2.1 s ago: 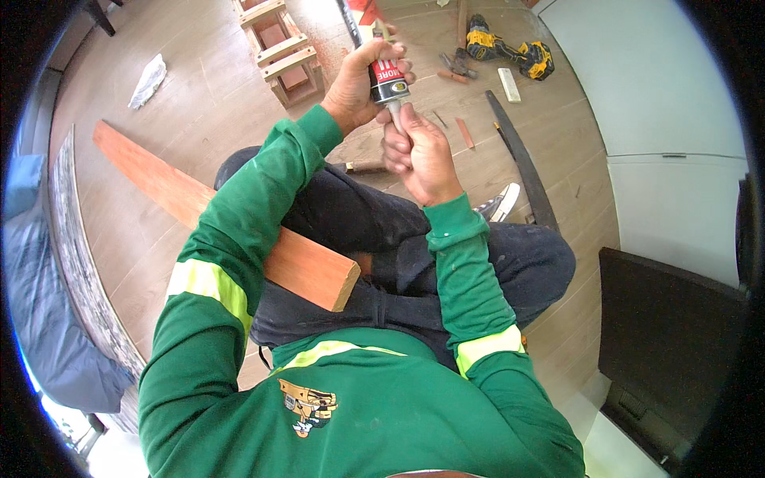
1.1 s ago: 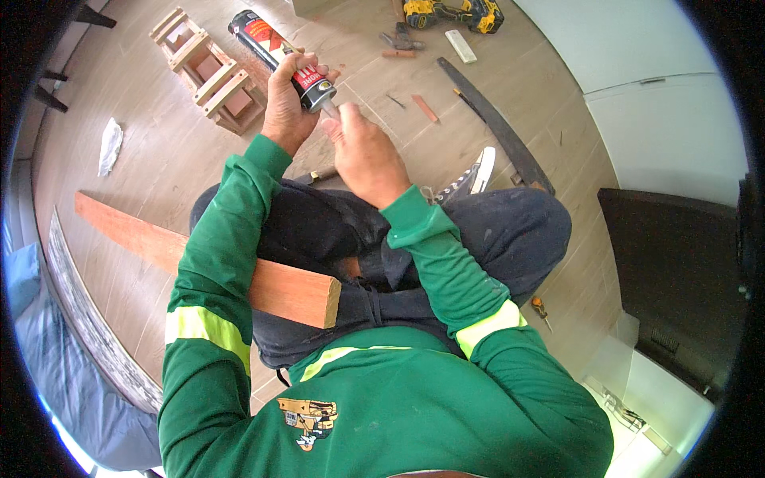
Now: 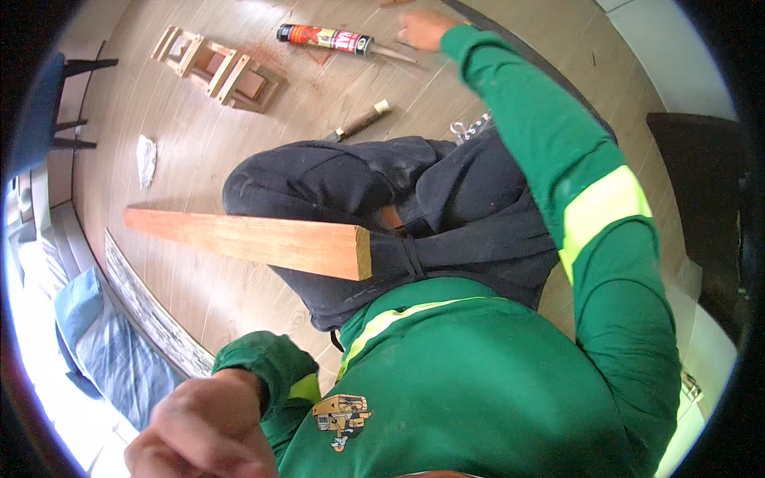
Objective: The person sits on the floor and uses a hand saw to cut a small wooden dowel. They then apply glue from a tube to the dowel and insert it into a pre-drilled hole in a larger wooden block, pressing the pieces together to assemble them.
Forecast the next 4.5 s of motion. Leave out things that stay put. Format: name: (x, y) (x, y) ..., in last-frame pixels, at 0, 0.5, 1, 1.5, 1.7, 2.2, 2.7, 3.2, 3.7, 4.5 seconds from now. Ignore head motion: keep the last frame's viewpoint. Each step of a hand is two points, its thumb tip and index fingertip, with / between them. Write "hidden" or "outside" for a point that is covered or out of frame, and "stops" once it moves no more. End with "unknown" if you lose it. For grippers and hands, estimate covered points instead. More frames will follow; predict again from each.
long reddish wooden plank: (245, 238) (245, 238) (245, 238) (242, 218) (234, 214) (232, 205) (239, 212) (232, 220) (226, 226) (234, 225)
small reddish wood strip: (432, 45) (432, 45) (432, 45) (432, 45) (432, 45) (435, 35) (401, 151) (378, 170) (366, 159) (360, 163)
left hand: outside outside (335, 277)/(306, 197) (323, 254)/(324, 188) (329, 249)/(322, 184) (344, 235)/(305, 170) (351, 216)/(305, 133) (329, 170)/(305, 136) (335, 176)/(298, 136) (367, 229)/(317, 118)
right hand: (404, 36)/(415, 31) (430, 34)/(443, 39) (424, 42)/(436, 40) (434, 53)/(447, 47) (423, 46)/(442, 45) (423, 38)/(441, 42) (412, 147)/(424, 132) (382, 196)/(389, 175) (372, 198)/(375, 187) (366, 204)/(375, 185)

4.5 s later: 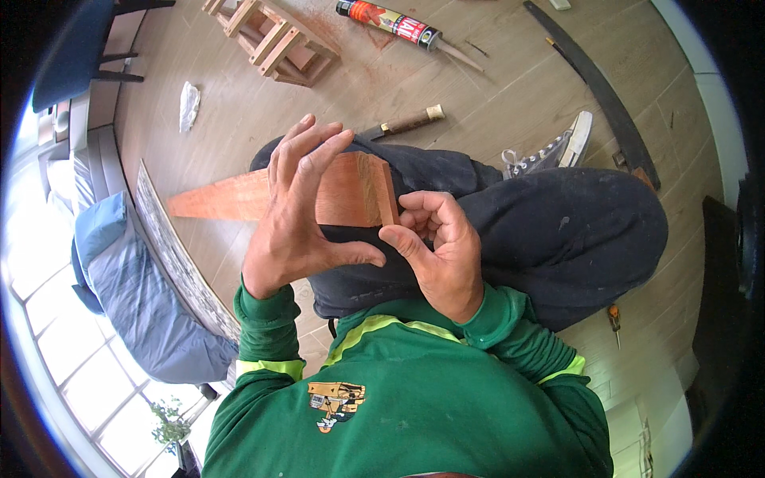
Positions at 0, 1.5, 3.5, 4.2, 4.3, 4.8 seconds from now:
long reddish wooden plank: (262, 195) (247, 202) (229, 241) (237, 242) stops
small reddish wood strip: (385, 194) (375, 193) (365, 198) stops
left hand: (381, 253)/(350, 132) (375, 183)/(372, 153) (363, 200)/(343, 138) (368, 218)/(340, 137) (366, 215)/(340, 137) (351, 166)/(356, 153)
right hand: (385, 231)/(401, 208) (373, 232)/(390, 203) (382, 191)/(384, 160) stops

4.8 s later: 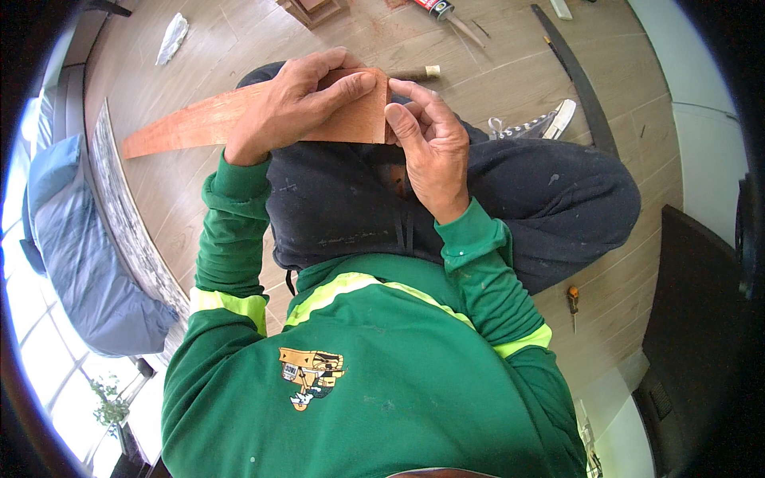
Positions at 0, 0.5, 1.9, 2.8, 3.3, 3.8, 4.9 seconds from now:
left hand: (367, 81)/(365, 78) (365, 80)/(363, 76) (363, 134)/(348, 70) (372, 133)/(356, 82) (369, 133)/(354, 84) (368, 136)/(352, 82) (368, 85)/(361, 87)
right hand: (388, 110)/(390, 86) (388, 111)/(390, 88) (386, 111)/(387, 88) (406, 103)/(394, 104) (388, 115)/(380, 118) stops

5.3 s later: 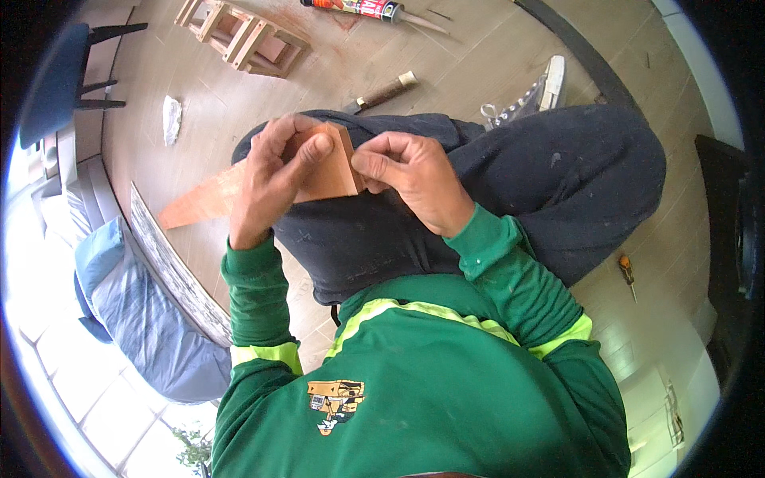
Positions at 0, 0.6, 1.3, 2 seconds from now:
long reddish wooden plank: (235, 185) (238, 185) (239, 205) (242, 206)
small reddish wood strip: (351, 158) (348, 192) (354, 204) (352, 204)
left hand: (330, 142)/(324, 139) (334, 212)/(313, 167) (347, 228)/(333, 190) (348, 226)/(335, 191)
right hand: (356, 158)/(353, 164) (354, 214)/(353, 177) (364, 216)/(349, 187) (365, 213)/(347, 187)

